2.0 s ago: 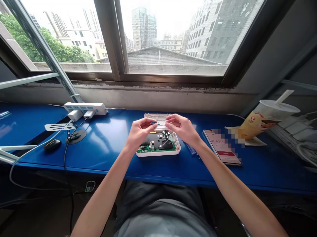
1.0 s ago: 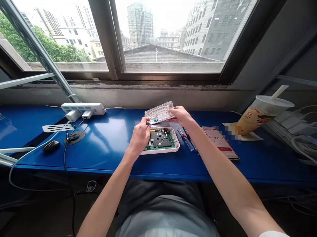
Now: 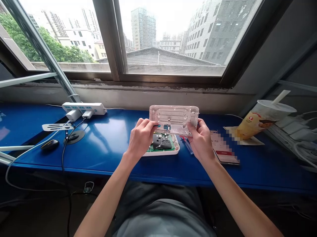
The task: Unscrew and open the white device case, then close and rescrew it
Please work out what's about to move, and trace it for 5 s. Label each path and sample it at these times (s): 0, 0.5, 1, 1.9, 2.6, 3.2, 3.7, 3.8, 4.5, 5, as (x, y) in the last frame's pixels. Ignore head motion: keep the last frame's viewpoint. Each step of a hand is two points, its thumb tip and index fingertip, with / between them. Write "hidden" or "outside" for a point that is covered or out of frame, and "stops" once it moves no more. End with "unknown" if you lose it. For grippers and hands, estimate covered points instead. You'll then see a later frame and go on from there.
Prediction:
small teal plastic piece: (158, 125) (163, 128) (163, 130) (163, 131) hidden hidden hidden hidden hidden hidden
left hand: (156, 126)/(159, 125) (159, 128)/(161, 127) (160, 133)/(161, 133) (160, 132)/(160, 132) (155, 132)/(157, 133) (159, 135)/(161, 136) (158, 135)/(158, 135) (159, 134)/(159, 135) (160, 135)/(161, 136) (160, 136)/(162, 137)

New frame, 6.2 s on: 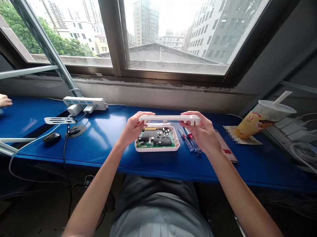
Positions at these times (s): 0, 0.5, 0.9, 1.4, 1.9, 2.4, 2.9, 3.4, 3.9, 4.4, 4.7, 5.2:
white vented case cover: (169, 119) (167, 123) (170, 140) (168, 126) (157, 125) (155, 132) (155, 137) stops
left hand: (151, 119)/(154, 118) (148, 121)/(155, 114) (160, 127)/(159, 114) (149, 114)/(158, 119) (152, 116)/(153, 111) (161, 120)/(161, 123) (161, 122)/(157, 124) (150, 150)/(151, 125) (150, 149)/(149, 126) (150, 149)/(149, 127) (150, 149)/(150, 127) (151, 150)/(152, 129)
right hand: (184, 120)/(183, 115) (186, 118)/(182, 115) (176, 132)/(172, 132) (179, 123)/(171, 122) (175, 126)/(169, 121) (166, 147)/(161, 121) (164, 151)/(159, 123) (163, 149)/(160, 126) stops

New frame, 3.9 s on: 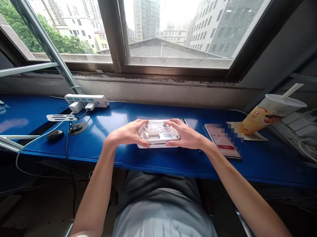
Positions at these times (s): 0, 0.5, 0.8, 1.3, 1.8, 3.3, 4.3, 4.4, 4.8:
right hand: (165, 145)/(163, 123) (165, 144)/(163, 123) (165, 145)/(164, 123) (165, 146)/(163, 124) (166, 126)/(164, 122) (160, 139)/(162, 122) (159, 145)/(160, 123) stops

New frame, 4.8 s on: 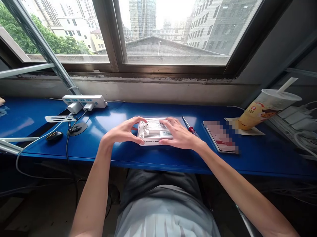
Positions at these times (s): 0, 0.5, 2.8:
left hand: (145, 142)/(149, 123) (147, 140)/(149, 124) (157, 125)/(155, 122)
right hand: (158, 142)/(159, 121) (159, 141)/(160, 120) (157, 133)/(158, 119)

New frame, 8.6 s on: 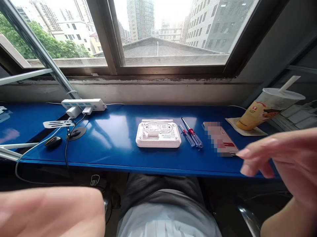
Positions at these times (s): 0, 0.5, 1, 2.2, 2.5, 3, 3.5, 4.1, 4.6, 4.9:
large screwdriver with clear purple and red handle: (192, 133) (192, 133) (192, 133) (192, 133) (191, 132) (195, 120) (198, 116) (191, 125) (202, 121) (193, 127)

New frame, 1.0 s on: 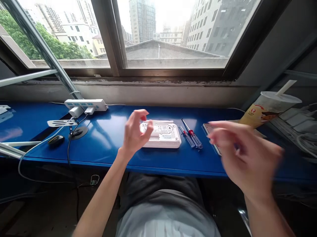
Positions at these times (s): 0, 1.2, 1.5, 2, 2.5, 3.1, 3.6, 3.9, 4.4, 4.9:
large screwdriver with clear purple and red handle: (192, 134) (192, 134) (191, 132) (195, 121) (198, 117) (192, 126) (202, 122) (193, 127) (191, 127) (196, 125)
left hand: (153, 120)/(150, 112) (172, 142)/(163, 123) (171, 141)/(163, 123) (172, 142)/(163, 124) (172, 142)/(163, 123) (171, 143)/(164, 124) (174, 133)/(173, 121) (166, 129)/(166, 130) (166, 131)/(163, 132) (168, 131)/(167, 128)
right hand: (210, 132)/(204, 127) (186, 139)/(189, 135) (193, 136)/(192, 134) (196, 120)/(198, 115) (198, 116)/(204, 106) (191, 123)/(193, 116) (204, 124)/(216, 111) (195, 130)/(205, 119) (193, 130)/(201, 117) (205, 127)/(214, 113)

